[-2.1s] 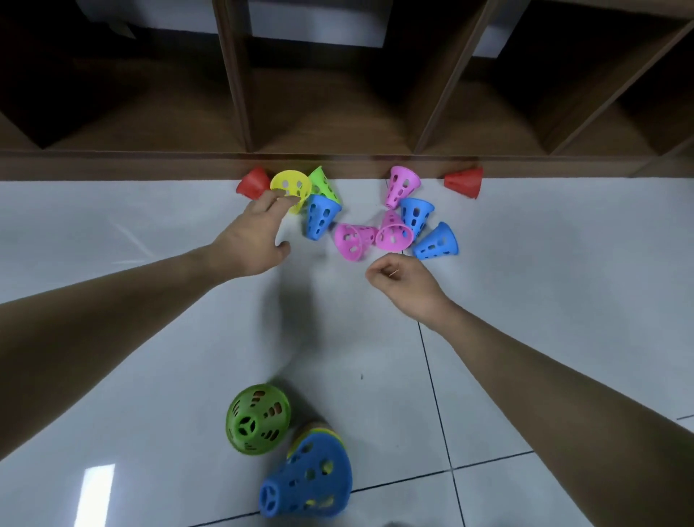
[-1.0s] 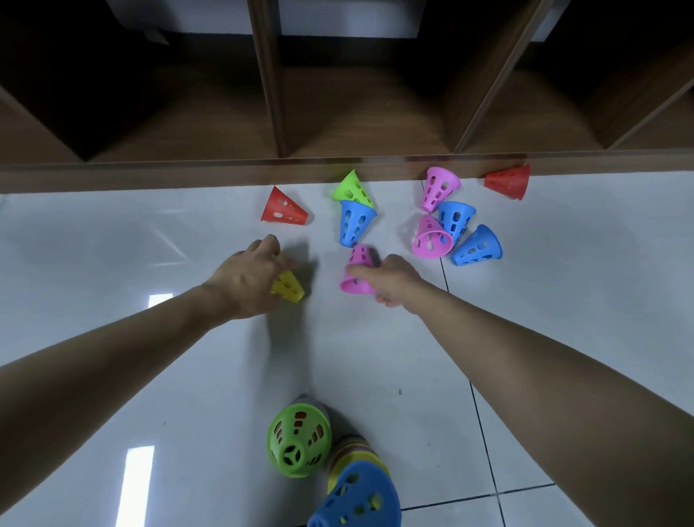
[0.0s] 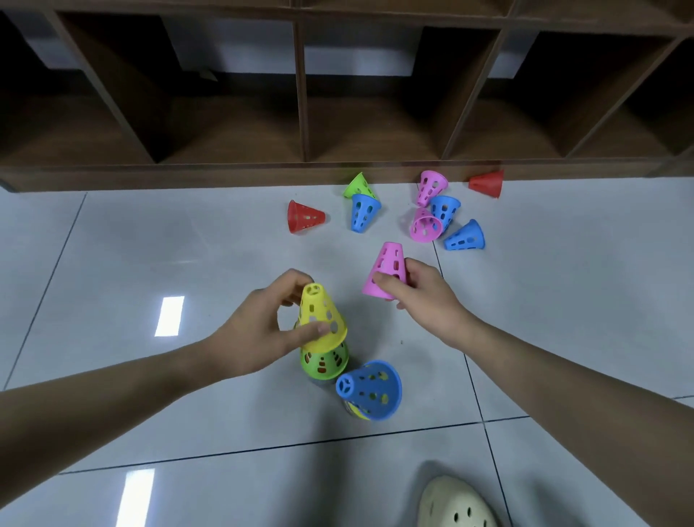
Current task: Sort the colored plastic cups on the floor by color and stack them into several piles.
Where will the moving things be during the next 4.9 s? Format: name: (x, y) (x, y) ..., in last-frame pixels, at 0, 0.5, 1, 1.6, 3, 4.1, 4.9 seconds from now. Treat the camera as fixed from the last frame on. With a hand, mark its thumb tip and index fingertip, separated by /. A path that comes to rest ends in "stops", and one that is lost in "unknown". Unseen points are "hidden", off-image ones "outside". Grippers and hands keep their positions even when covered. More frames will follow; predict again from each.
yellow plastic cup: (321, 317) (320, 357) (325, 355) (324, 354) (324, 354) hidden hidden
pink plastic cup: (386, 272) (359, 365) (378, 379) (370, 392) (370, 392) (370, 392) hidden
red plastic cup: (305, 217) (305, 217) (305, 217) (305, 217) (288, 230) (325, 344) (333, 349)
pink plastic cup: (425, 225) (425, 225) (425, 225) (425, 225) (406, 253) (392, 337) (367, 394)
left hand: (329, 327)/(317, 301) (309, 362)/(318, 335) (313, 364)/(323, 340) (305, 294)/(312, 281) (294, 238)/(281, 219) (336, 353)/(326, 327) (346, 248)/(340, 231)
right hand: (376, 276)/(380, 284) (345, 397)/(347, 347) (370, 411)/(368, 363) (405, 326)/(402, 324) (398, 241)/(418, 240) (378, 351)/(401, 326) (470, 274)/(475, 266)

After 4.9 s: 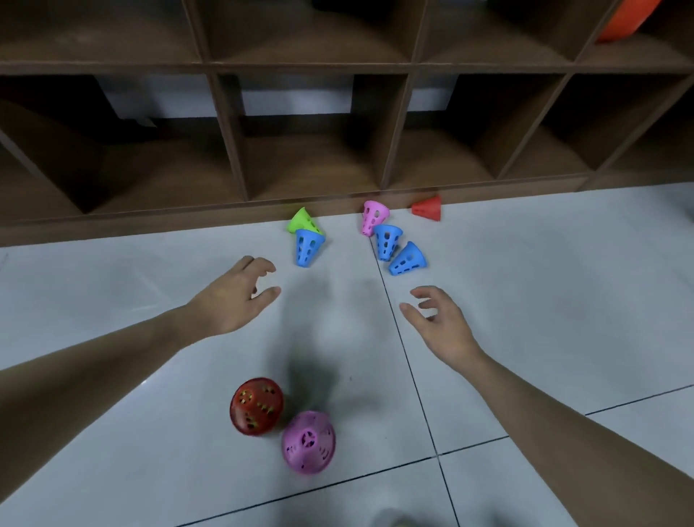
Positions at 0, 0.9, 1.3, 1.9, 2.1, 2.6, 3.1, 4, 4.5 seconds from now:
blue plastic cup: (308, 247) (296, 257) (273, 296) (216, 341) (245, 387) (259, 406) stops
blue plastic cup: (408, 259) (409, 278) (400, 298) (348, 319) (319, 367) (312, 431) (309, 427) stops
green plastic cup: (303, 222) (303, 222) (303, 222) (303, 222) (303, 222) (303, 222) (303, 222) (307, 224) (313, 251)
blue plastic cup: (387, 240) (387, 240) (387, 240) (387, 240) (387, 240) (387, 240) (387, 240) (386, 239) (379, 264)
left hand: (278, 288)/(274, 270) (275, 258)/(303, 232) (273, 301)/(273, 275) (237, 337)/(226, 330) (266, 386)/(249, 362) (235, 370)/(246, 353) (270, 301)/(273, 301) (293, 239)/(302, 205) (310, 267)/(315, 237)
right hand: (403, 303)/(410, 294) (411, 284)/(412, 265) (393, 299)/(415, 296) (336, 317)/(357, 331) (317, 369)/(318, 355) (320, 429)/(321, 399) (324, 382)/(325, 370) (379, 253)/(392, 217) (372, 267)/(378, 253)

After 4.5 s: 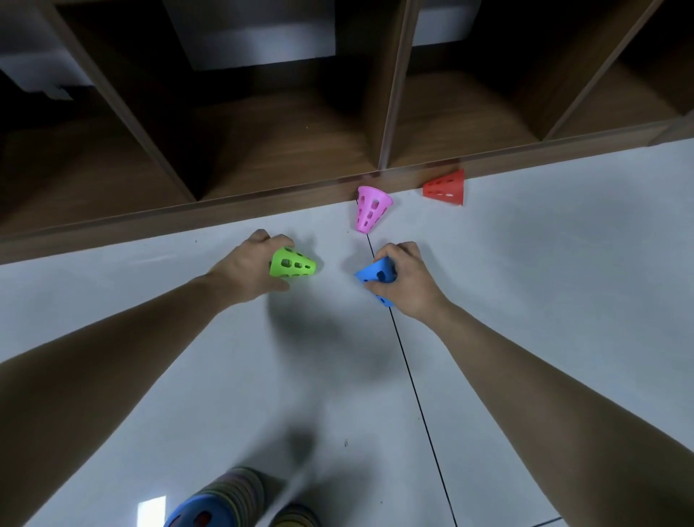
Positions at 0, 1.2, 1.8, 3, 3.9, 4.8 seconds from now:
green plastic cup: (291, 263) outside outside stops
blue plastic cup: (378, 277) (280, 400) outside outside stops
pink plastic cup: (371, 208) (371, 208) (371, 208) (371, 208) (383, 206) (355, 239)
red plastic cup: (446, 188) (446, 188) (446, 188) (446, 188) (446, 188) (423, 195)
left hand: (286, 287)/(291, 244) outside outside/(187, 526) (329, 293)/(337, 290) (378, 241)/(396, 188) (344, 261)/(357, 221)
right hand: (369, 285)/(376, 265) (264, 447)/(261, 392) outside (476, 317)/(490, 298) (469, 224)/(482, 208) (438, 203)/(433, 204)

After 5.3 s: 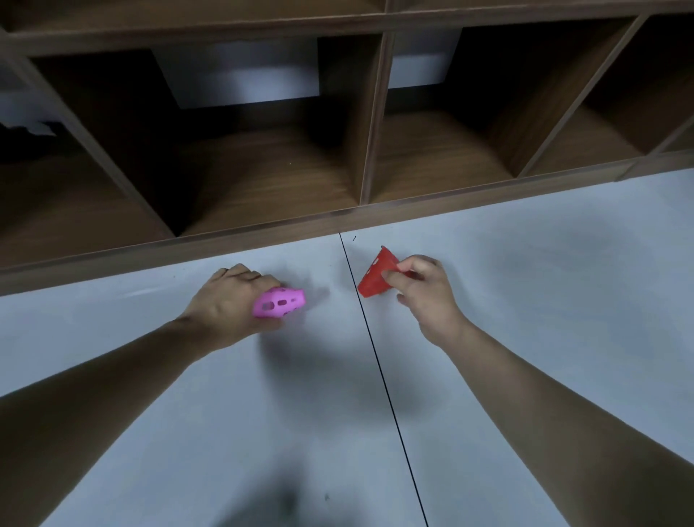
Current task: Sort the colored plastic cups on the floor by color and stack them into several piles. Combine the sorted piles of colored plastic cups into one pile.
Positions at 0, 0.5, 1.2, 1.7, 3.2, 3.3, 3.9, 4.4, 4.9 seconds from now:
pink plastic cup: (278, 303) (238, 345) outside outside outside outside outside outside hidden
red plastic cup: (378, 274) (356, 303) outside outside outside stops
left hand: (286, 323)/(284, 289) (251, 375)/(246, 323) outside outside outside outside outside outside outside
right hand: (384, 271)/(394, 278) (348, 302)/(371, 264) outside outside outside outside outside outside unknown

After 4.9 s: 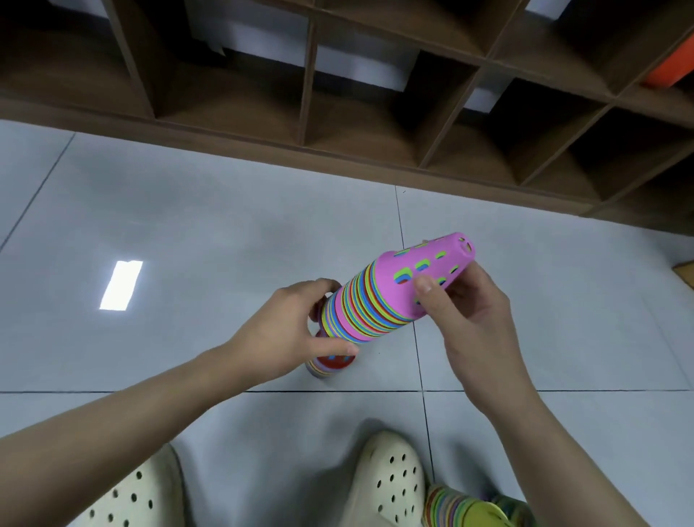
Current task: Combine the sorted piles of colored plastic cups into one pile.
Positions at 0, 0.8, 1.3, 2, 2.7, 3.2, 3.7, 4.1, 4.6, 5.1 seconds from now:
pink plastic cup: (422, 273) (354, 328) (367, 327) stops
stack of multicolored cups: (375, 298) (339, 344) stops
cup stack with yellow top: (464, 511) (464, 511) (464, 511) (464, 511) (457, 510) (459, 517) outside (474, 484) (539, 326) (425, 234)
left hand: (355, 350)/(345, 300) (339, 375)/(333, 330) (380, 338)/(367, 271) (538, 468)/(541, 392) outside/(464, 503) outside/(453, 506) outside/(465, 506) (454, 506)/(462, 461) (507, 356)/(528, 287) (390, 307)/(364, 225)
right hand: (415, 278)/(414, 263) (346, 345)/(355, 312) (419, 356)/(434, 292) outside/(618, 494) outside/(505, 526) outside/(510, 523) outside outside (670, 443)/outside (525, 292)/(571, 225)

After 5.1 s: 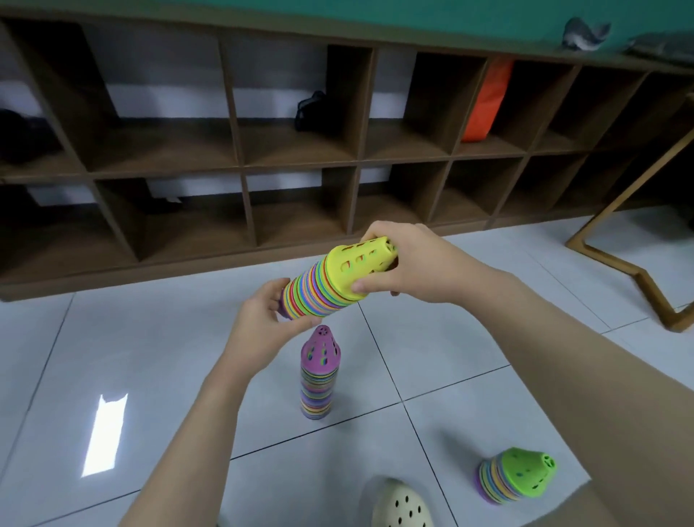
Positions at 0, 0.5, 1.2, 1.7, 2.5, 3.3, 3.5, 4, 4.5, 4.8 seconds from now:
cup stack with yellow top: (334, 279) (322, 293) (325, 331) (326, 352) stops
cup stack with green top: (515, 475) (515, 475) (515, 475) (515, 475) (515, 472) (546, 484) (559, 471) (544, 298) (404, 160) (338, 175)
left hand: (320, 324)/(296, 286) (330, 345)/(311, 322) (322, 380)/(296, 355) (408, 424)/(393, 405) (480, 494)/(483, 453) (498, 499)/(498, 479) (498, 481)/(505, 457) (460, 327)/(467, 290) (357, 280)/(339, 231) (345, 287)/(318, 243)
right hand: (349, 287)/(363, 255) (309, 277)/(327, 257) (320, 314)/(326, 290) (493, 292)/(492, 281) (510, 481)/(524, 440) (559, 482)/(563, 469) (579, 471)/(577, 456) (586, 287)/(563, 273) (412, 74)/(420, 93) (308, 157)/(346, 124)

